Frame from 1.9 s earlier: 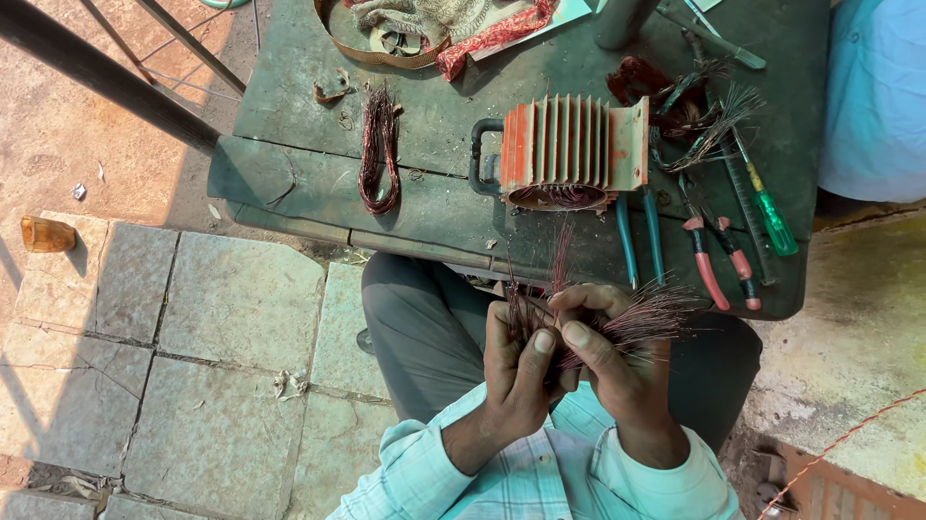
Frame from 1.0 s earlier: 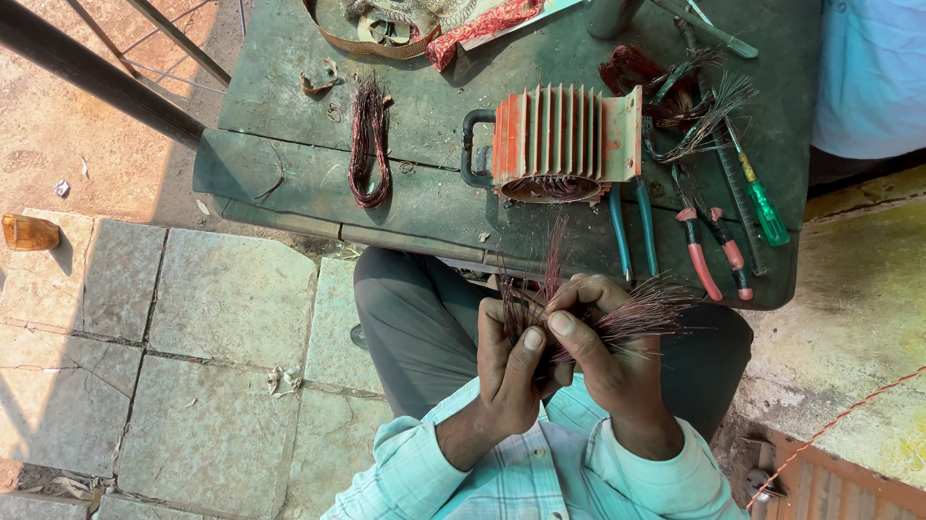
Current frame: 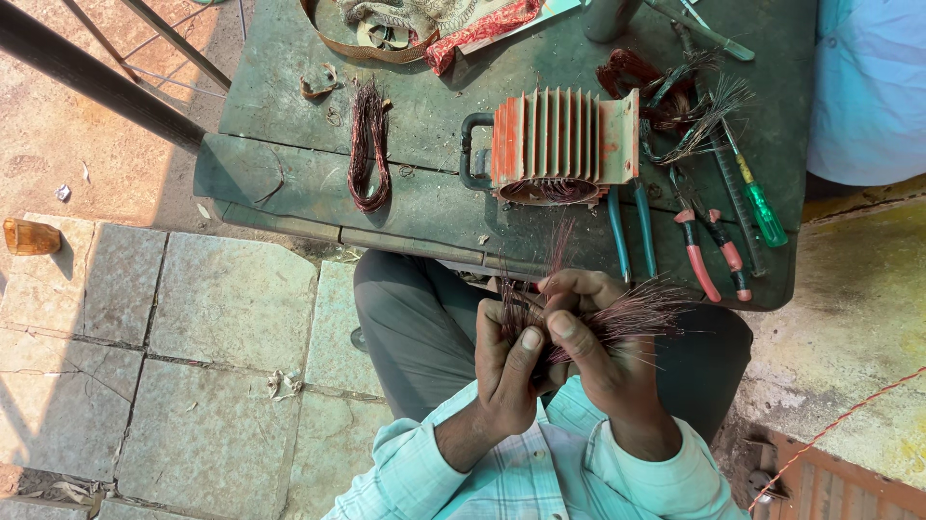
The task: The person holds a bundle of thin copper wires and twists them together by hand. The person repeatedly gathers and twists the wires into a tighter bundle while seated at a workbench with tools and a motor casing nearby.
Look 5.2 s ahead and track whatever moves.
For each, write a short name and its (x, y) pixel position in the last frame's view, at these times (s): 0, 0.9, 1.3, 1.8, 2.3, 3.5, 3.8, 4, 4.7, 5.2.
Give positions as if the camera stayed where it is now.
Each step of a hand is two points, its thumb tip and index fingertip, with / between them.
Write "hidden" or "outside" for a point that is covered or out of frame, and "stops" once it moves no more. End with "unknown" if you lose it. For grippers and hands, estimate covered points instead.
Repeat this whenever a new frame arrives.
bundle of thin copper wires: (561, 335) (561, 337) (563, 337) (565, 335) (578, 323) (569, 329) (544, 334) (537, 340) (554, 326) (557, 326)
left hand: (529, 331)/(531, 326) (535, 337)/(540, 334) (533, 336)/(540, 333) (535, 336)/(544, 335) (548, 320)/(554, 322) (542, 330)/(552, 327) (517, 317)/(531, 318) (504, 310)/(514, 315) (518, 312)/(532, 314) (518, 316)/(530, 308)
right hand: (559, 317)/(552, 291) (553, 321)/(554, 307) (557, 320)/(558, 308) (566, 316)/(565, 306) (589, 301)/(583, 278) (560, 317)/(555, 308) (556, 309)/(553, 311) (539, 341)/(542, 328) (573, 315)/(563, 305) (572, 307)/(557, 281)

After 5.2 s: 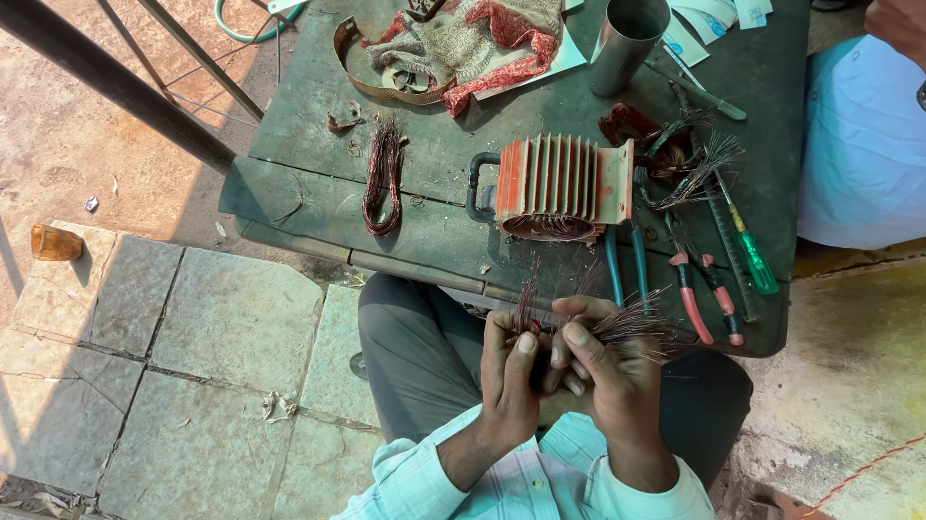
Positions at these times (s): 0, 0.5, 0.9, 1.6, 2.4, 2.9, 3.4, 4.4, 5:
left hand: (525, 338)/(536, 331) (531, 341)/(543, 333) (525, 343)/(525, 333) (519, 343)/(526, 334) (532, 343)/(535, 335) (525, 342)/(535, 331) (527, 342)/(530, 333) (525, 345)/(532, 334) (539, 350)/(537, 342)
right hand: (576, 331)/(563, 307) (562, 330)/(557, 322) (561, 324)/(557, 312) (566, 330)/(561, 321) (554, 330)/(555, 322) (549, 332)/(550, 324) (554, 329)/(550, 308) (559, 334)/(557, 328) (552, 339)/(546, 324)

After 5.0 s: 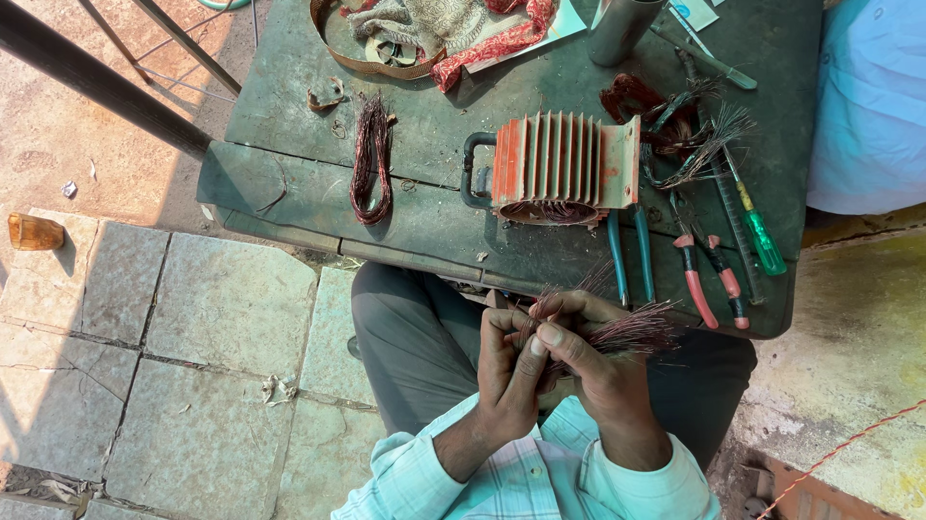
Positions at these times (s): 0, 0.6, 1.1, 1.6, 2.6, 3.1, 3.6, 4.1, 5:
bundle of thin copper wires: (564, 351) (564, 350) (556, 338) (542, 332) (567, 342) (567, 342) (563, 342) (563, 342) (559, 332)
left hand: (538, 340)/(535, 331) (540, 341)/(535, 334) (513, 325)/(514, 318) (492, 316)/(496, 308) (530, 336)/(535, 332) (521, 330)/(527, 328) (505, 327)/(524, 315) (503, 327)/(520, 301) (511, 321)/(521, 313)
right hand: (552, 329)/(545, 313) (552, 330)/(552, 321) (558, 324)/(550, 326) (542, 336)/(529, 331) (548, 319)/(540, 312) (550, 318)/(542, 311) (553, 318)/(536, 306) (552, 315)/(535, 303) (553, 310)/(539, 317)

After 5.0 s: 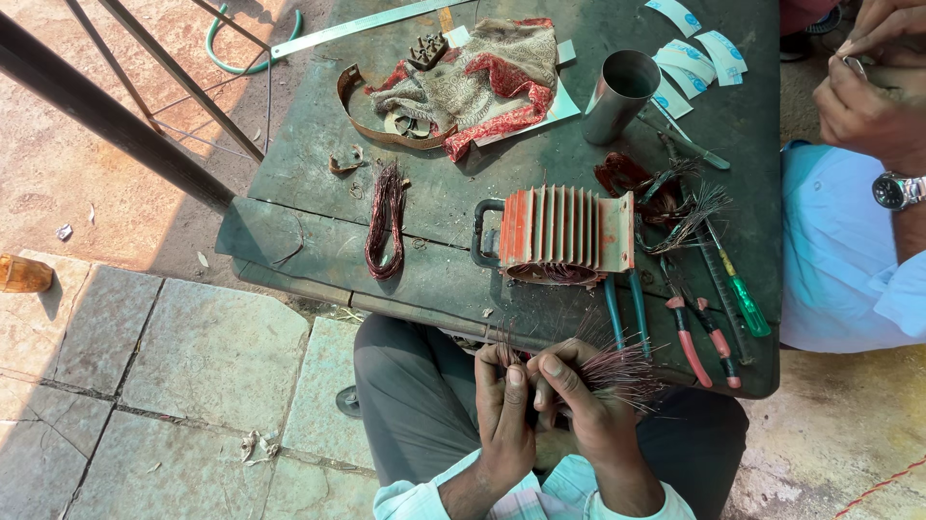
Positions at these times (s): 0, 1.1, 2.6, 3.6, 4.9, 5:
bundle of thin copper wires: (557, 383) (555, 388) (570, 389) (564, 395) stops
left hand: (513, 371)/(521, 364) (515, 368)/(520, 359) (538, 386)/(535, 381) (518, 383)/(523, 377) (527, 382)/(532, 385) (524, 386)/(534, 389)
right hand: (552, 361)/(538, 368) (566, 356)/(552, 372) (547, 373)/(551, 359) (570, 364)/(560, 364) (577, 365)/(561, 366) (556, 371)/(548, 352)

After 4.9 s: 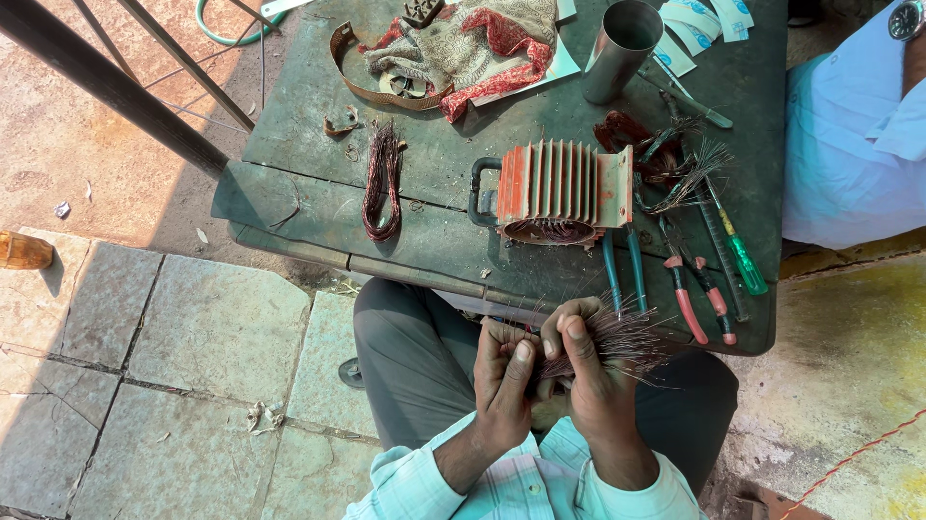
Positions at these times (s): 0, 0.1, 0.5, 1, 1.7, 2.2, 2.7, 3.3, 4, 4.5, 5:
bundle of thin copper wires: (564, 357) (564, 357) (567, 356) (567, 357) (564, 358) (567, 364) (473, 315) (492, 342) (505, 327) (516, 338) (529, 344)
left hand: (522, 344)/(528, 347) (520, 348)/(529, 351) (535, 351)/(535, 351) (532, 350)/(536, 349) (525, 352)/(533, 353) (537, 357)/(537, 361) (467, 308)/(446, 275) (485, 312)/(480, 316) (484, 312)/(506, 334) (514, 341)/(505, 365) (535, 345)/(527, 356)
right hand: (573, 322)/(557, 325) (552, 330)/(544, 312) (543, 340)/(547, 322) (550, 337)/(555, 331) (563, 327)/(547, 311) (536, 350)/(531, 339) (573, 371)/(582, 332) (566, 315)/(537, 318) (575, 326)/(562, 276) (591, 313)/(604, 297) (627, 302)/(642, 302)

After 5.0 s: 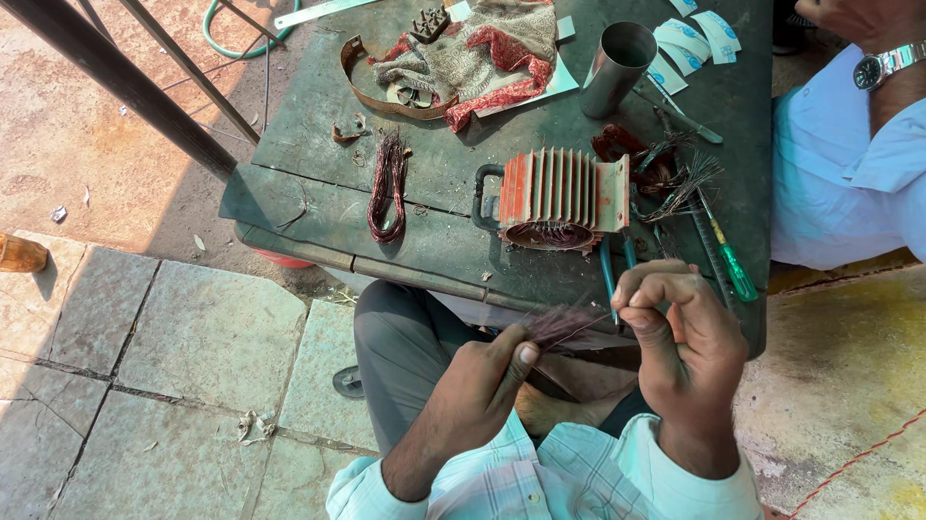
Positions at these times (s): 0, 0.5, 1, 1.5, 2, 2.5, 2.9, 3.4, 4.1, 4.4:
bundle of thin copper wires: (531, 344) (504, 334) (507, 330) (549, 399) (499, 336) (503, 327) (559, 381) (517, 352) (548, 375) (535, 393)
left hand: (536, 345)/(528, 359) (485, 330)/(501, 334) (513, 336)/(501, 327) (541, 397)/(529, 395) (491, 348)/(485, 334) (493, 320)/(495, 308) (548, 404)/(543, 382) (498, 363)/(494, 344) (546, 397)/(537, 383) (550, 432)/(534, 409)
right hand: (624, 303)/(638, 303) (570, 316)/(583, 310) (586, 363)/(591, 362) (577, 310)/(581, 313) (546, 351)/(536, 332) (511, 397)/(505, 382) (556, 339)/(551, 332) (540, 343)/(533, 344) (548, 344)/(547, 351) (552, 369)/(549, 365)

